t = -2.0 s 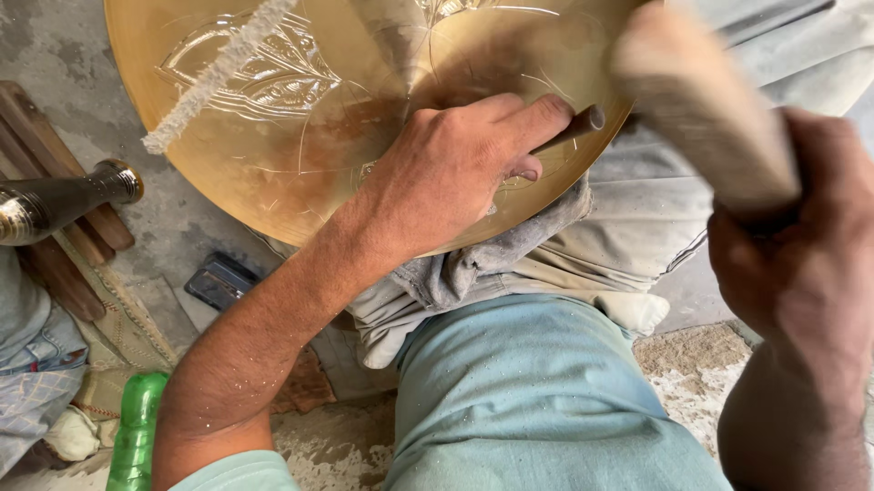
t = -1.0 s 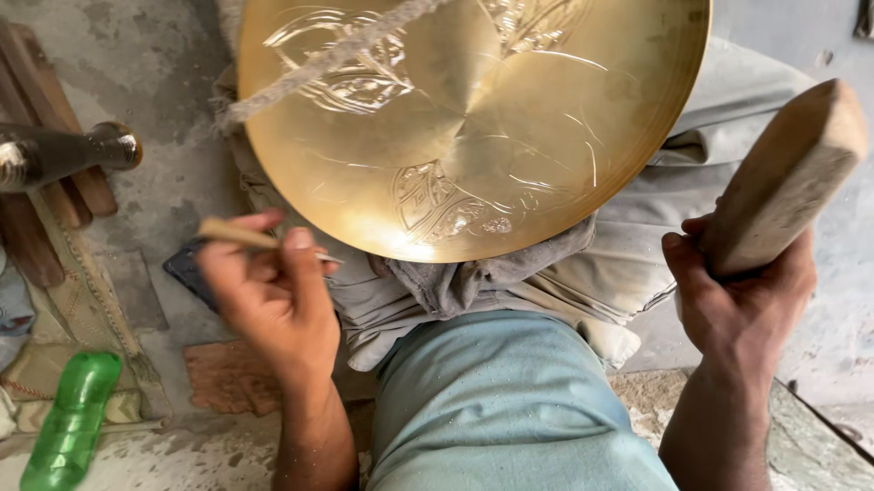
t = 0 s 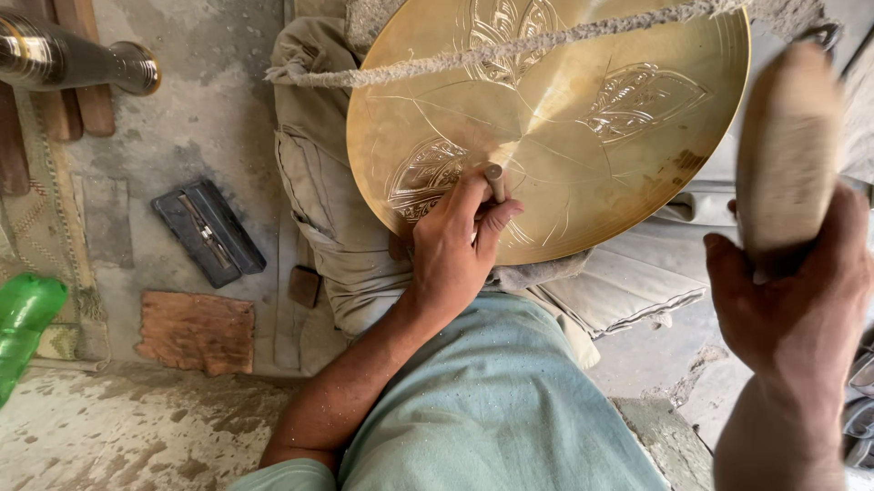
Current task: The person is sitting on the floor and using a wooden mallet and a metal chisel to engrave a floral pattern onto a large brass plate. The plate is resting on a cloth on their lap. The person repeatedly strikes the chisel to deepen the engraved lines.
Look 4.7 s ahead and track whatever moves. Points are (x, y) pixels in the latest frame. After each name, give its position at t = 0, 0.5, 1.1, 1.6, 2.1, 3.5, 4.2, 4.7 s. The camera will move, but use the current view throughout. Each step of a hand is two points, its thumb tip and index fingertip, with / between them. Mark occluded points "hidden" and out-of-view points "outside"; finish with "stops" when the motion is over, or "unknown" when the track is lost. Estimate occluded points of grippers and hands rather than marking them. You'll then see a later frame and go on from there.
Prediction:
wooden mallet: (787, 170) (653, 180) (662, 167) (650, 212) (688, 191) (645, 187) (653, 301) (669, 257)
metal chisel: (494, 188) (493, 215) (510, 204) (508, 215) (434, 215) (488, 203) (553, 247) (540, 210)
left hand: (516, 203)/(498, 178) (517, 222)/(500, 205) (529, 221)/(517, 195) (534, 223)/(514, 207) (467, 207)/(443, 200) (509, 216)/(492, 189) (525, 228)/(545, 228) (523, 228)/(536, 196)
right hand: (724, 242)/(797, 188) (712, 197)/(682, 118) (734, 221)/(710, 153) (711, 239)/(705, 159) (742, 229)/(749, 155) (711, 235)/(686, 144) (605, 311)/(652, 280) (665, 284)/(705, 255)

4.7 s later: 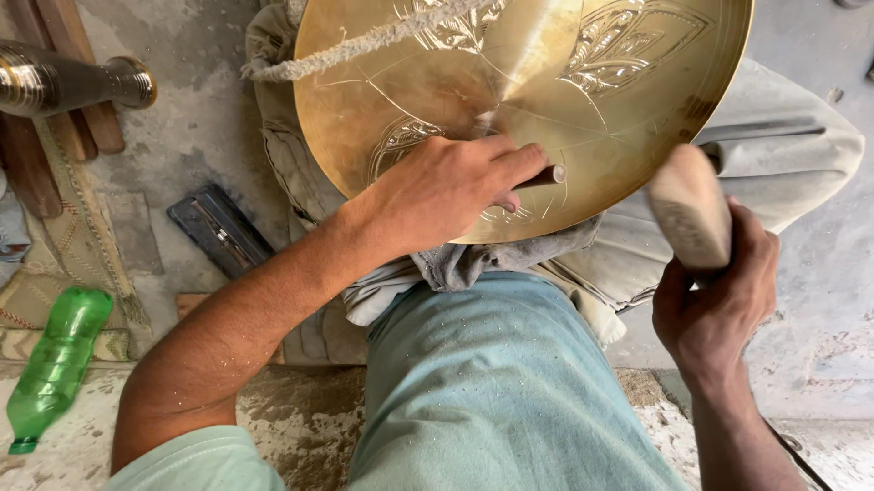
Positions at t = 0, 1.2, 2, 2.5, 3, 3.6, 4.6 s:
wooden mallet: (694, 218) (528, 161) (570, 162) (585, 150) (712, 150) (703, 221) (619, 141)
metal chisel: (537, 179) hidden hidden hidden (537, 162) (547, 147) hidden
left hand: (521, 199)/(531, 163) (457, 211)/(445, 189) (463, 194)/(449, 199) (473, 188)/(457, 176) (526, 185)/(527, 156) (540, 159)/(557, 135) (487, 174)/(478, 161)
right hand: (692, 249)/(734, 213) (649, 154)/(575, 43) (667, 132)/(581, 69) (640, 143)/(570, 69) (719, 197)/(741, 114) (693, 258)/(737, 209) (684, 173)/(621, 86)

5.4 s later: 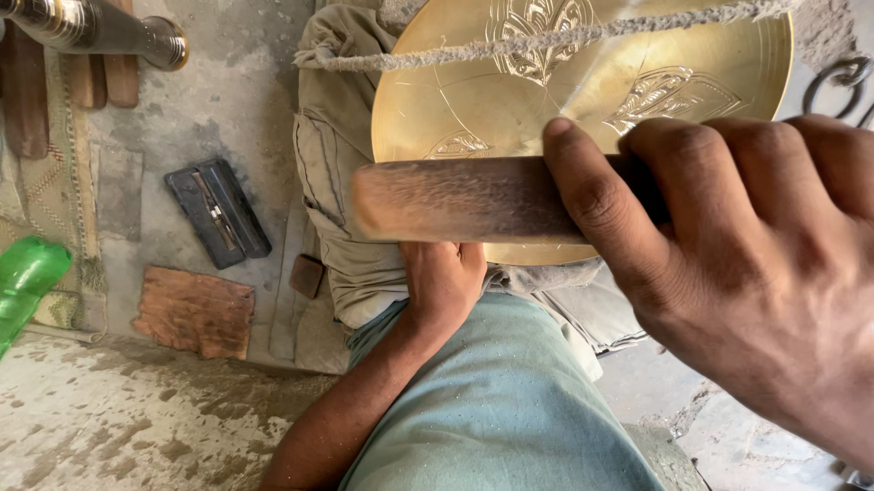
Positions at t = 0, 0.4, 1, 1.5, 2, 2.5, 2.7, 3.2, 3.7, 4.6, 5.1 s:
wooden mallet: (587, 199) (570, 213) (706, 169) (721, 249) (671, 281) (686, 310) (762, 272) (697, 313) (691, 300) (738, 254) (684, 308)
metal chisel: hidden hidden (503, 194) (569, 217) (552, 218) (455, 195) (407, 184) (367, 197) (489, 175) (515, 192) (565, 226)
left hand: (469, 226)/(464, 240) (491, 238)/(479, 216) (528, 214)/(511, 189) (551, 227)/(578, 205) (525, 213)/(561, 211) (491, 199)/(486, 175) (440, 203)/(429, 183) (391, 210)/(365, 160) (528, 197)/(506, 152) (542, 215)/(515, 193) (563, 250)/(577, 218)
right hand: (608, 196)/(563, 121) (585, 198)/(545, 125) (740, 204)/(776, 100) (711, 299)/(730, 253) (655, 298)/(695, 264) (705, 327)/(731, 264) (687, 294)/(741, 291) (654, 305)/(671, 307) (649, 293)/(673, 292) (722, 235)/(736, 185) (676, 322)/(716, 280)

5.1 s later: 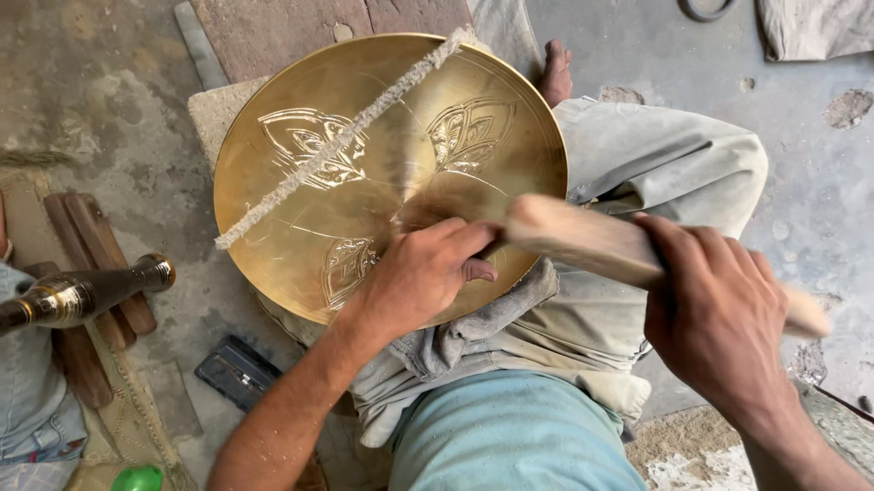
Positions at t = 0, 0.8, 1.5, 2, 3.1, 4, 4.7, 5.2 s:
wooden mallet: (649, 259) (676, 267) (659, 181) (562, 212) (586, 163) (668, 281) (627, 219) (531, 220)
metal chisel: (486, 247) (512, 251) (485, 242) (434, 256) (443, 243) (512, 265) (506, 248) (431, 273)
left hand: (498, 268)/(493, 235) (506, 275)/(519, 236) (493, 261)/(489, 231) (463, 256)/(439, 246) (472, 255)/(445, 237) (510, 288)/(512, 252) (508, 272)/(506, 240) (459, 267)/(431, 265)
right hand: (653, 274)/(655, 219) (665, 294)/(696, 257) (658, 227)/(651, 178) (626, 221)/(576, 159) (637, 196)/(616, 112) (680, 304)/(698, 268) (662, 267)/(674, 207) (622, 225)/(543, 178)

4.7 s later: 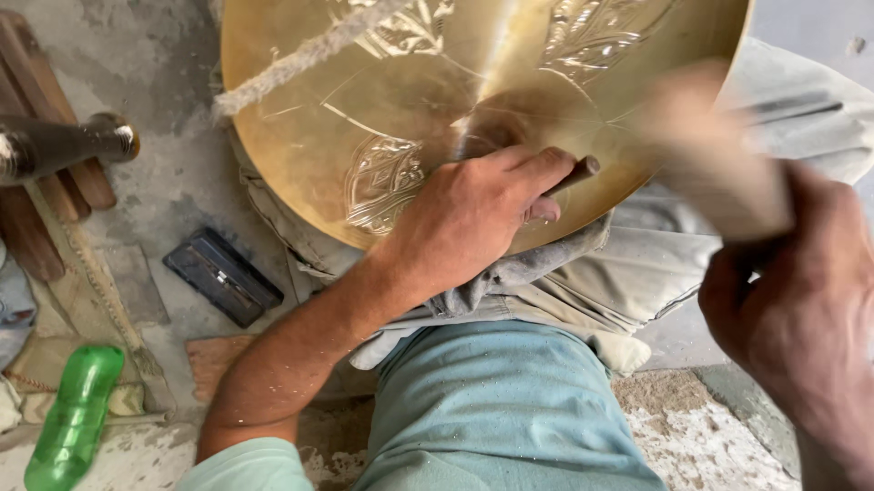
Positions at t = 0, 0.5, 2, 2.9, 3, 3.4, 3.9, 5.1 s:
wooden mallet: (724, 170) (634, 146) (711, 133) (720, 254) (704, 238) (765, 186) (685, 81) (833, 163)
metal chisel: (567, 179) (470, 192) (524, 158) (593, 230) (587, 214) (502, 165) (466, 178) (294, 227)
left hand: (561, 208)/(570, 168) (507, 190)/(471, 182) (551, 190)/(523, 152) (567, 236)/(602, 218) (568, 227)/(598, 209) (543, 187)/(519, 159) (507, 191)/(475, 188) (326, 219)/(301, 217)
right hand: (742, 235)/(799, 165) (759, 175)/(684, 89) (795, 179)/(808, 88) (716, 276)/(771, 235) (711, 266)/(763, 230) (769, 243)/(811, 172) (756, 128)/(786, 14) (758, 187)/(789, 173)

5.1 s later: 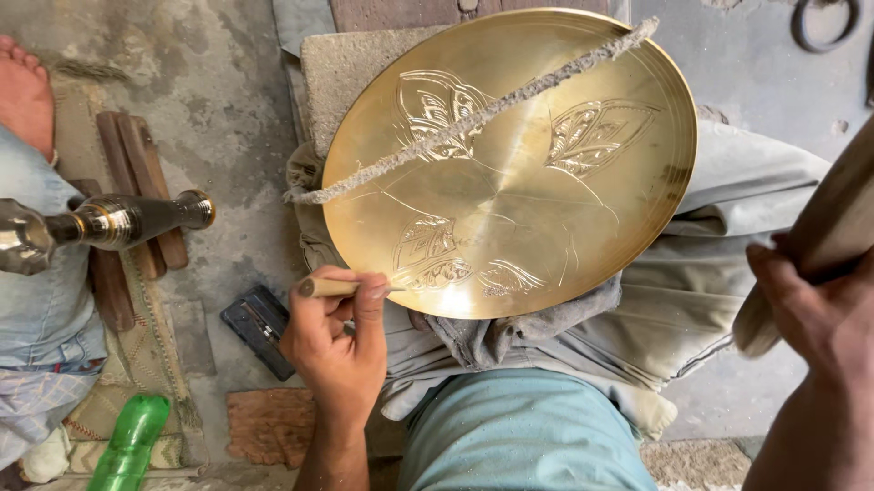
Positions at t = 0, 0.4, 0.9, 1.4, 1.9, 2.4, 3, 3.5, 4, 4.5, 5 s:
wooden mallet: (819, 232) (778, 240) (717, 179) (656, 258) (686, 292) (700, 278) (675, 253) (688, 293) (781, 283) (596, 341) (596, 341)
metal chisel: (348, 288) (418, 260) (440, 241) (456, 247) (533, 237) (537, 239) (453, 256) (549, 259) (412, 265) (345, 272) (406, 279)
left hand: (374, 281)/(354, 280) (448, 264)/(428, 256) (476, 244)/(455, 239) (490, 244)/(467, 233) (518, 253)/(538, 222) (515, 252)/(544, 226) (489, 249)/(465, 243) (515, 262)/(548, 247) (441, 266)/(430, 255) (370, 275)/(346, 259) (426, 282)/(416, 277)
right hand: (755, 252)/(782, 240) (727, 256)/(754, 248) (661, 254)/(736, 202) (649, 251)/(638, 188) (692, 313)/(707, 261) (658, 292)/(707, 260) (659, 234)/(639, 178) (654, 327)/(709, 298) (707, 306)/(759, 293) (598, 261)/(636, 230) (549, 235)/(691, 167)

